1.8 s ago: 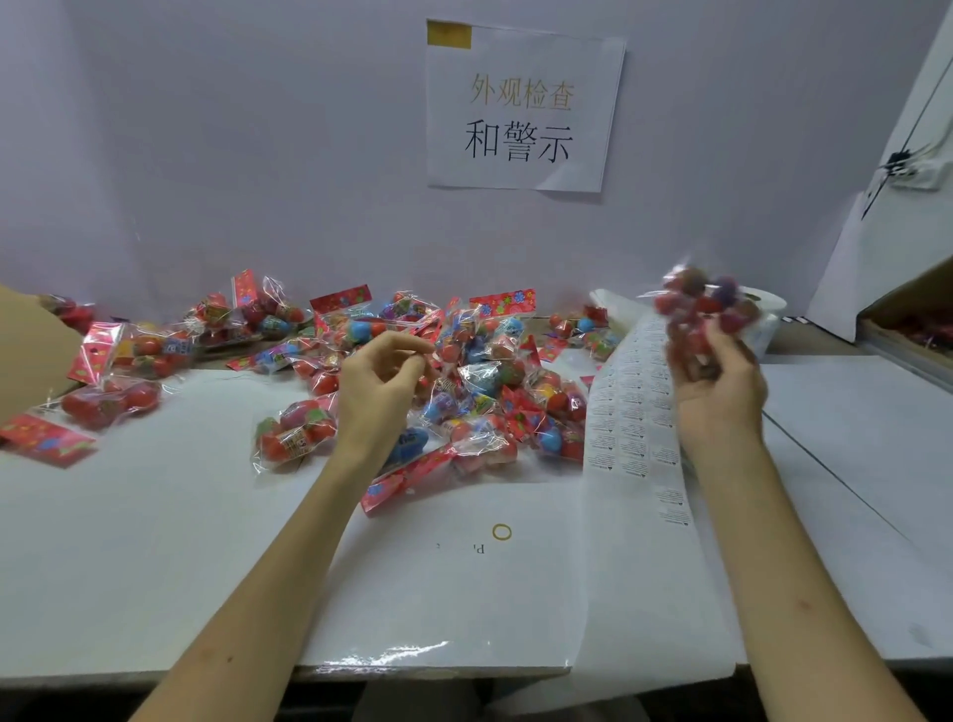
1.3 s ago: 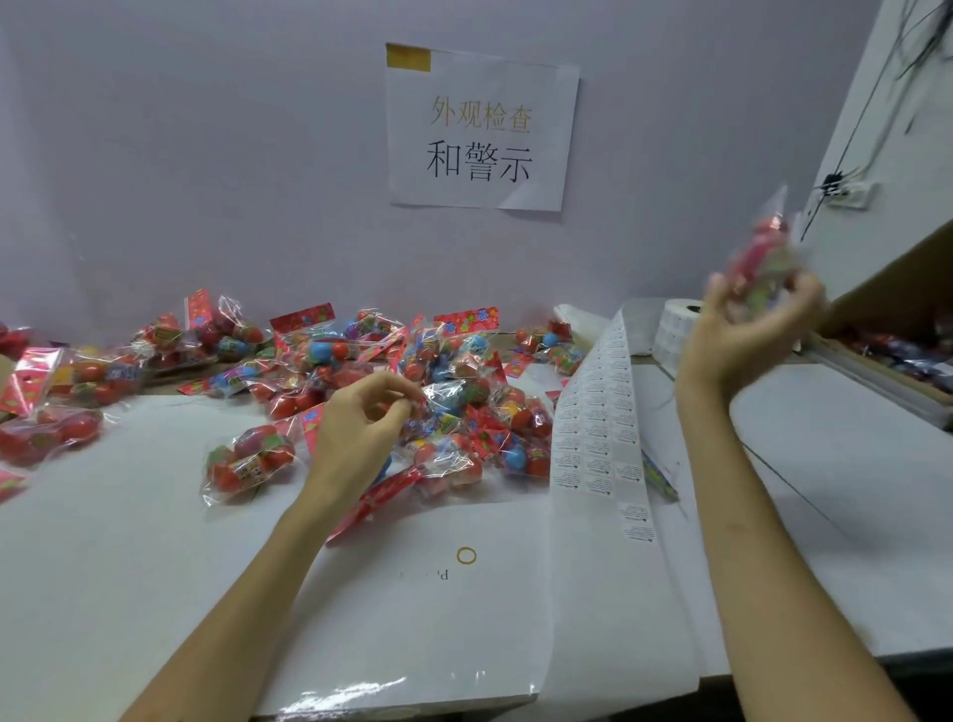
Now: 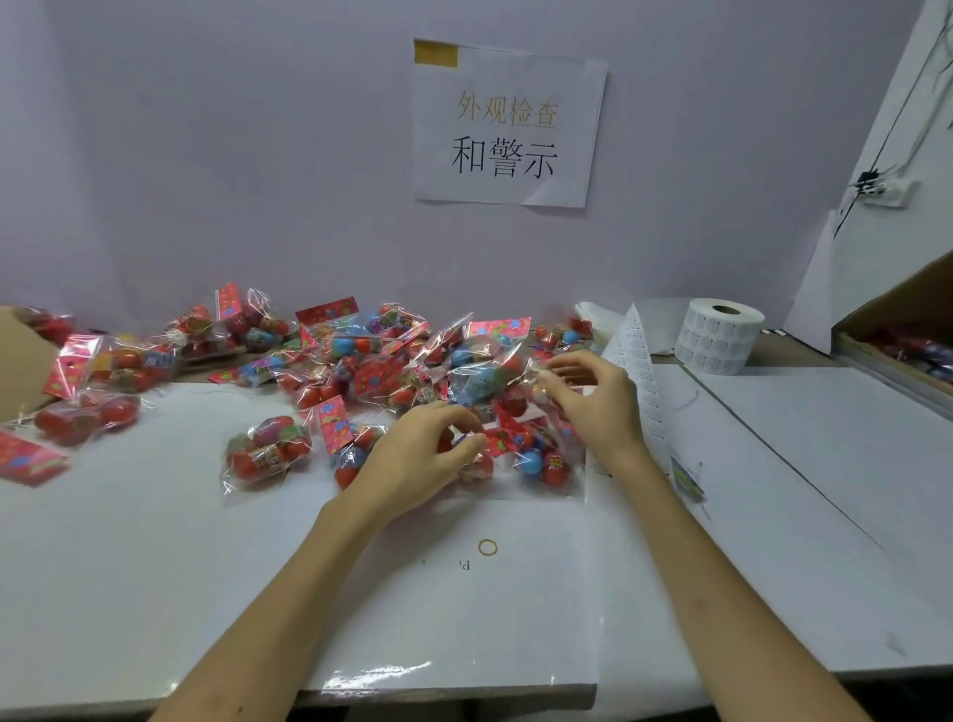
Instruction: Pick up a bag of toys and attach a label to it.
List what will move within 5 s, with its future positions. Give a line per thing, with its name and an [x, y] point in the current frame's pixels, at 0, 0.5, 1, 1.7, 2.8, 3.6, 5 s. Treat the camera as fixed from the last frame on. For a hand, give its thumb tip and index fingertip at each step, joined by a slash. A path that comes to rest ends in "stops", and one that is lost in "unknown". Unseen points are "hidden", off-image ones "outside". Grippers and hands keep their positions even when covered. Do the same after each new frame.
clear bag of red, green and purple toy eggs: [521, 395] [523, 399] [523, 389] [518, 391] [486, 370] [483, 377] [475, 412]
clear bag of blue, green and red toy eggs: [479, 381] [476, 366] [415, 361] [378, 372] hidden hidden hidden
left hand: [482, 431]/[482, 432] [511, 438]/[471, 366] [434, 379]/[427, 357] [449, 365]/[446, 363] [478, 403]/[486, 411] [462, 397]/[472, 408] [458, 383]/[460, 386]
right hand: [539, 377]/[545, 371] [556, 351]/[562, 394] [517, 393]/[522, 369] [537, 383]/[524, 372] [509, 398]/[504, 354] [514, 395]/[516, 354] [502, 399]/[505, 402]

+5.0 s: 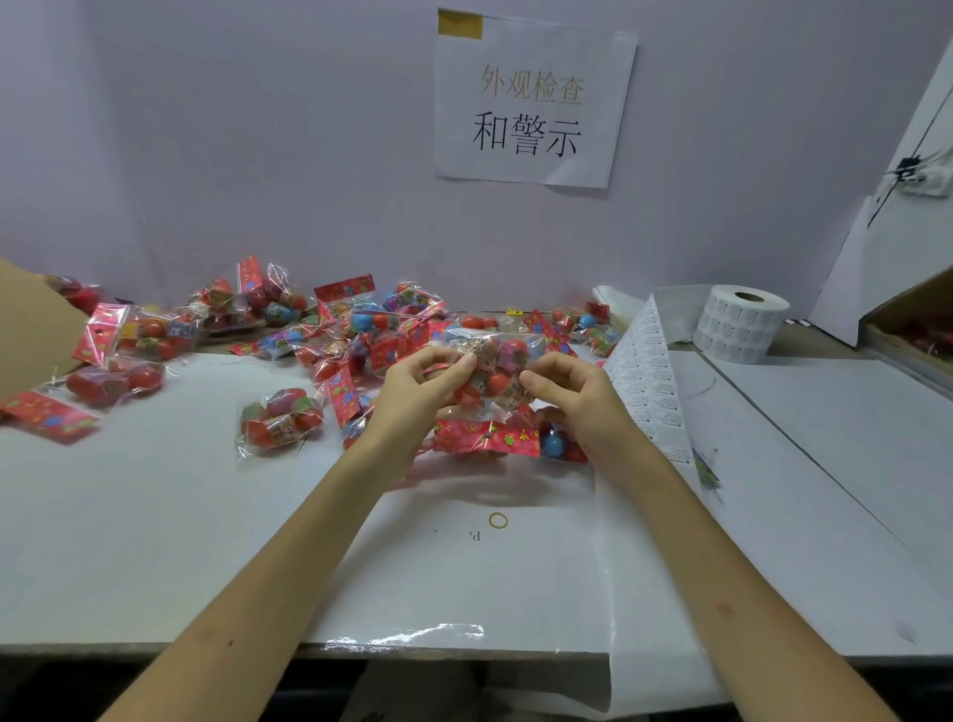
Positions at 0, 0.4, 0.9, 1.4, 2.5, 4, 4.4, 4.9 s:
clear bag of red, green and purple toy eggs: [490, 387] [503, 386] [494, 393] [488, 392] [480, 396] [497, 399] [510, 391] [494, 386]
left hand: [473, 359]/[475, 363] [448, 333]/[462, 359] [467, 357]/[470, 370] [457, 356]/[464, 368] [481, 404]/[480, 360] [489, 394]/[483, 354] [508, 399]/[496, 374] [498, 407]/[486, 357]
right hand: [517, 376]/[520, 379] [532, 378]/[542, 383] [526, 362]/[527, 386] [528, 376]/[533, 390] [518, 380]/[508, 374] [511, 387]/[515, 354] [517, 384]/[525, 345] [505, 398]/[511, 354]

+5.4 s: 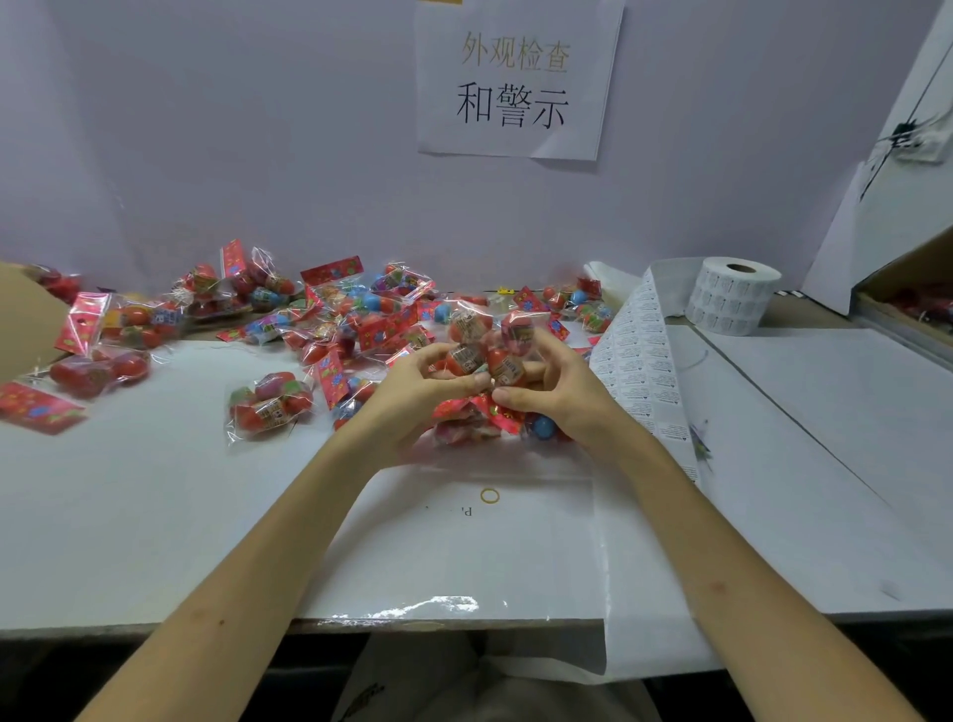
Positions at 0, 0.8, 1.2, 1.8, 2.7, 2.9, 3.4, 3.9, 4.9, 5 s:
clear bag of red, green and purple toy eggs: [488, 362] [484, 366] [491, 373] [501, 368] [500, 351] [501, 350] [510, 322] [486, 355] [473, 373] [473, 369]
long white strip of labels: [652, 412] [652, 412] [652, 412] [652, 412] [652, 412] [652, 412] [652, 412] [652, 412] [629, 444] [633, 446]
left hand: [488, 381]/[482, 351] [492, 380]/[489, 338] [493, 386]/[489, 340] [499, 368]/[502, 383] [488, 362]/[503, 366] [487, 361]/[503, 363] [458, 346]/[458, 337] [464, 348]/[450, 331] [502, 372]/[496, 378] [517, 380]/[507, 385]
right hand: [492, 397]/[494, 340] [502, 358]/[489, 351] [521, 329]/[499, 352] [534, 329]/[518, 342] [506, 373]/[506, 330] [501, 374]/[504, 332] [523, 352]/[529, 321] [548, 360]/[519, 313] [659, 458]/[668, 426] [655, 459]/[675, 413]

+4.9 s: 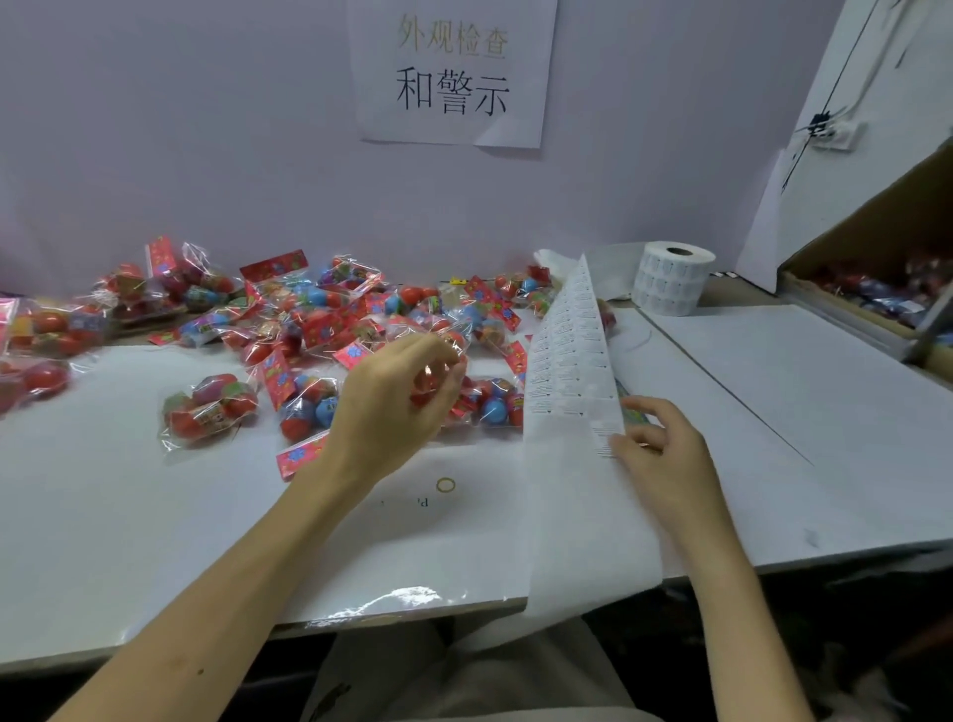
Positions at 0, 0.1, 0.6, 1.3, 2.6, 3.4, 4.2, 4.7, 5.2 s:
long white strip of labels: [576, 424] [578, 425] [591, 433] [583, 438] [585, 445] [587, 434] [597, 409] stops
small white label sticker: hidden hidden hidden hidden hidden [580, 391] [505, 303] [510, 307] [542, 326]
left hand: [453, 362]/[447, 368] [468, 368]/[459, 375] [598, 414]/[599, 375] [586, 422]/[600, 401] [586, 416]/[586, 409] [573, 384]/[570, 381] [495, 313]/[498, 310] [495, 316]/[497, 305] [502, 321]/[501, 308]
right hand: [609, 436]/[616, 405] [605, 438]/[621, 392] [600, 443]/[628, 377] [601, 462]/[613, 367] [593, 465]/[603, 368] [601, 459]/[613, 372] [500, 302]/[503, 295] [527, 331]/[541, 315] [557, 330]/[554, 330]

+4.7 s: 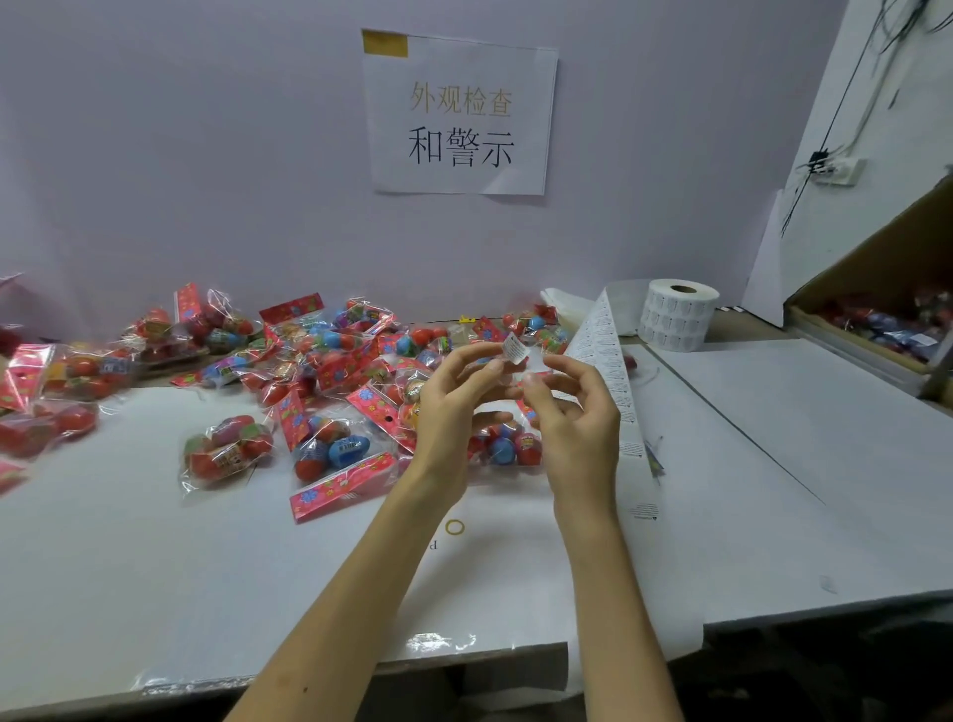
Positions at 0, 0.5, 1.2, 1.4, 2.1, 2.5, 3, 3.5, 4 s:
clear bag of red, green and purple toy eggs: [402, 405] [402, 405] [402, 405] [402, 405] [420, 408] [446, 391] [468, 381] [454, 379] [428, 373]
small white label sticker: [515, 350] [546, 369] [546, 370] [552, 370] hidden hidden hidden [574, 366] [477, 387]
left hand: [500, 358]/[503, 347] [507, 364]/[507, 350] [529, 373]/[534, 366] [531, 374]/[540, 362] [388, 366]/[379, 378] [420, 371]/[411, 356] [424, 348]/[395, 329] [473, 381]/[470, 367] [452, 366]/[451, 371]
right hand: [532, 373]/[545, 358] [560, 372]/[557, 373] [545, 378]/[550, 371] [558, 374]/[557, 379] [473, 416]/[510, 364] [486, 412]/[541, 363] [540, 398]/[592, 377] [528, 389]/[567, 371] [521, 382]/[482, 392]

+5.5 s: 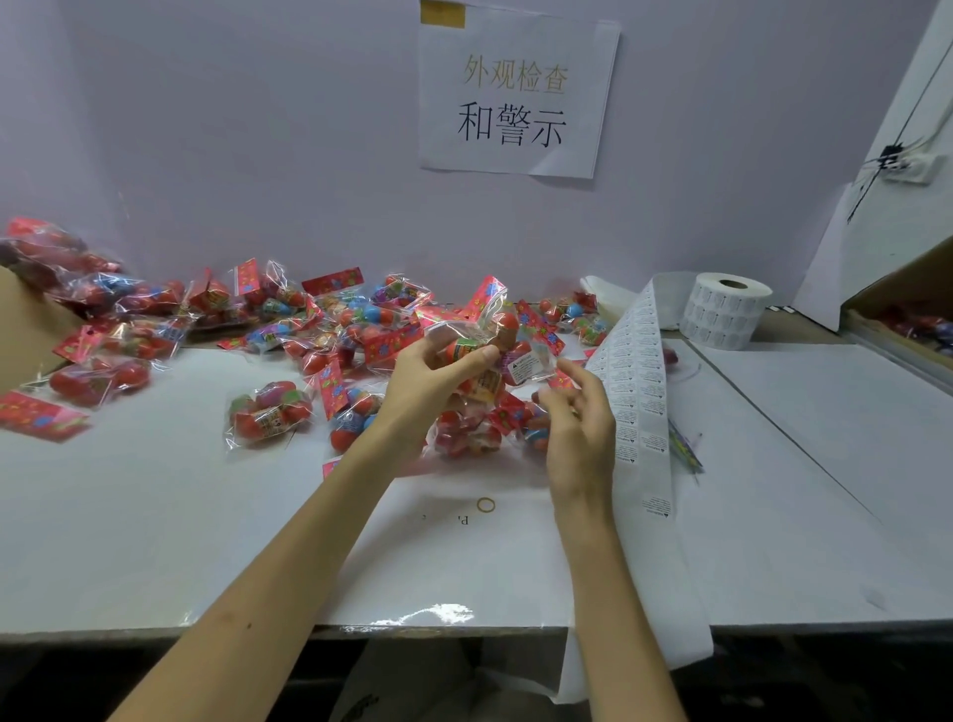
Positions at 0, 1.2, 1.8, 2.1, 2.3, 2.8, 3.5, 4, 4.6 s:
clear bag of red, green and purple toy eggs: [482, 347] [506, 367] [501, 363] [497, 364] [503, 361] [504, 360] [506, 363] [502, 357] [500, 350]
small white label sticker: [533, 363] [531, 385] [516, 384] [515, 386] [524, 385] [522, 387] [525, 389] [520, 391] [528, 382]
left hand: [497, 349]/[481, 336] [532, 402]/[518, 343] [523, 378]/[507, 353] [515, 375]/[501, 345] [527, 388]/[504, 348] [523, 387]/[502, 347] [526, 401]/[507, 353] [523, 386]/[505, 347] [516, 387]/[481, 340]
right hand: [540, 388]/[550, 356] [535, 372]/[536, 382] [530, 372]/[529, 383] [531, 375]/[527, 385] [538, 373]/[533, 383] [536, 375]/[535, 382] [544, 377]/[540, 386] [537, 377]/[538, 380] [570, 385]/[567, 364]

